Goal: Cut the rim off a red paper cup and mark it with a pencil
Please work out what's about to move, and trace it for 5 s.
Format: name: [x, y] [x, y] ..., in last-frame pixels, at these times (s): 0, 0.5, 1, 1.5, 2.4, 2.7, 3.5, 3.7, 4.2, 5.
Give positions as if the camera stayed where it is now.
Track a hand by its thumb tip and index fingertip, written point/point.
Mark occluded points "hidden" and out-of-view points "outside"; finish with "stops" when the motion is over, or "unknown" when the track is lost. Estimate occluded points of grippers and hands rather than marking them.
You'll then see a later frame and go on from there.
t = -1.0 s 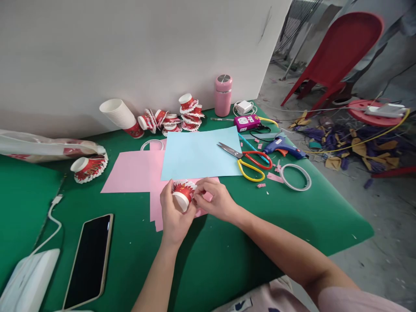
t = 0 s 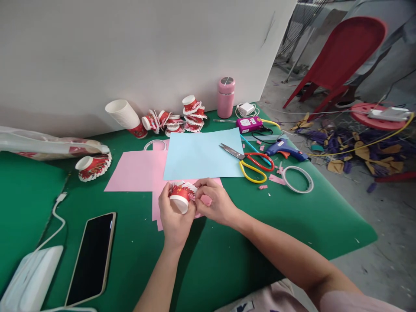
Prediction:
woven red and white paper cup basket: [181, 197] [181, 198] [180, 197] [178, 196] [180, 197] [180, 197] [182, 196] [184, 194] [199, 196] [196, 195]
left hand: [192, 198]/[171, 182] [193, 198]/[171, 181] [192, 199]/[168, 183] [183, 194]/[169, 183] [188, 197]/[170, 184] [189, 197]/[169, 184] [189, 196]/[170, 181] [190, 197]/[176, 173] [192, 193]/[189, 166] [198, 215]/[206, 204]
right hand: [198, 201]/[197, 204] [196, 198]/[194, 197] [196, 200]/[194, 201] [195, 201]/[191, 201] [196, 200]/[194, 203] [195, 200]/[193, 201] [197, 196]/[197, 195] [202, 187]/[200, 176] [209, 179]/[207, 171] [207, 200]/[198, 182]

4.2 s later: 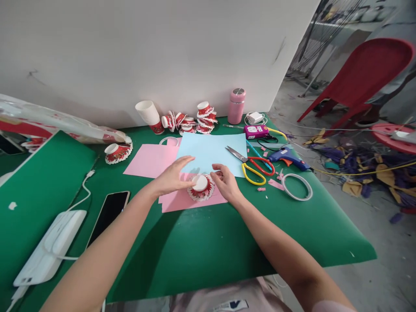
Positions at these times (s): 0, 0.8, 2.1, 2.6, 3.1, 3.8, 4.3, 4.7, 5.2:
woven red and white paper cup basket: [201, 186] [199, 185] [200, 185] [198, 187] [204, 154] [194, 103] [183, 115] [188, 119] [190, 119]
left hand: [195, 182]/[196, 159] [198, 203]/[206, 195] [200, 203]/[205, 196] [178, 195]/[179, 191] [225, 211]/[231, 206] [252, 213]/[243, 214] unknown
right hand: [211, 173]/[211, 167] [207, 192]/[201, 175] [211, 186]/[203, 172] [197, 192]/[195, 168] [201, 156]/[200, 135] [190, 104]/[193, 88] [180, 114]/[181, 106] [185, 111]/[183, 107] [192, 152]/[188, 153]

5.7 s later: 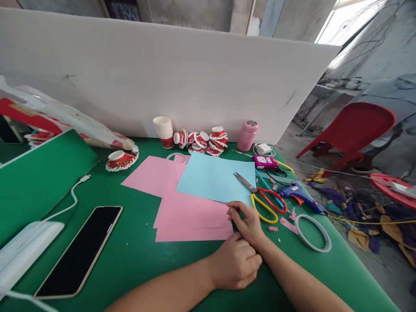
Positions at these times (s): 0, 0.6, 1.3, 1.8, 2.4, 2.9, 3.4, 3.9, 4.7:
red paper cup: hidden hidden [165, 122] [165, 122] [166, 122] [163, 113] [196, 167] [228, 214] [211, 221]
left hand: [259, 272]/[255, 266] [224, 222]/[219, 222] [159, 123]/[159, 123] [164, 125]/[163, 130] [168, 129]/[167, 123] [162, 114]/[158, 118] [198, 175]/[192, 179] [226, 237]/[229, 225] [213, 227]/[202, 208]
right hand: [231, 209]/[226, 207] [224, 216]/[218, 214] [222, 212]/[217, 214] [222, 212]/[217, 214] [223, 211]/[217, 214] [223, 211]/[217, 213] [229, 208]/[225, 197] [236, 207]/[231, 211] [245, 214]/[233, 205]

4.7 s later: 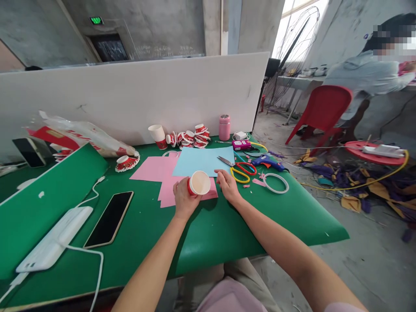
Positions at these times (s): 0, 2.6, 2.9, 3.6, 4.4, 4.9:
red paper cup: [198, 185] [195, 180] [198, 181] [188, 178] [186, 183] [185, 183]
left hand: [200, 189]/[190, 177] [199, 187]/[191, 175] [201, 189]/[192, 173] [171, 186]/[162, 174] [124, 207]/[106, 198] [124, 207]/[107, 197]

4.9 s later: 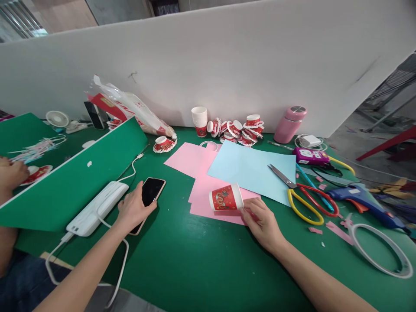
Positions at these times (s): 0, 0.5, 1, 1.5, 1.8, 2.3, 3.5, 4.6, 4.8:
red paper cup: [226, 198] [228, 197] [242, 187] [238, 190] [237, 188] [237, 187] [236, 192] [240, 196] [241, 194]
scissors with red and yellow handles: [300, 192] [300, 192] [300, 192] [300, 192] [295, 190] [311, 193] [281, 202] [268, 209] [271, 205]
left hand: [154, 197]/[141, 180] [212, 209]/[205, 186] [238, 181]/[235, 178] [228, 182]/[235, 182] [227, 180]/[231, 182] [225, 181]/[229, 182] [233, 188]/[229, 178] [237, 193]/[230, 176] [232, 187]/[225, 173]
right hand: [243, 209]/[238, 210] [245, 207]/[239, 208] [260, 200]/[253, 196] [301, 197]/[306, 187] [304, 202]/[303, 189] [308, 199]/[318, 193] [272, 212]/[257, 194] [247, 209]/[250, 204] [250, 202]/[254, 205]

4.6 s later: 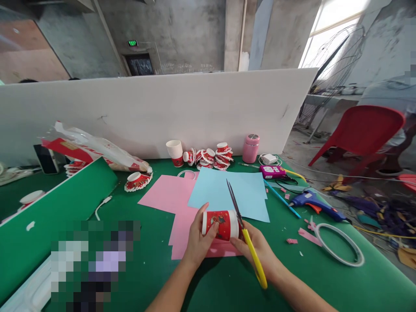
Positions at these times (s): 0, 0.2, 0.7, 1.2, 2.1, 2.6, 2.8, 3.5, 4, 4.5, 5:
red paper cup: [220, 224] [220, 222] [212, 212] [199, 205] [192, 200] [199, 204] stops
scissors with red and yellow handles: [245, 232] [248, 226] [240, 226] [237, 235] [225, 256] [227, 251] stops
left hand: [217, 221]/[209, 204] [211, 217]/[204, 202] [221, 223]/[217, 213] [194, 207]/[203, 206] [185, 204]/[195, 199] [195, 208]/[202, 202] stops
right hand: [227, 237]/[230, 231] [229, 228]/[234, 230] [223, 223]/[226, 230] [233, 232]/[223, 241] [223, 247]/[214, 278] [224, 245]/[216, 274] [224, 244]/[215, 273] [217, 242]/[216, 271] stops

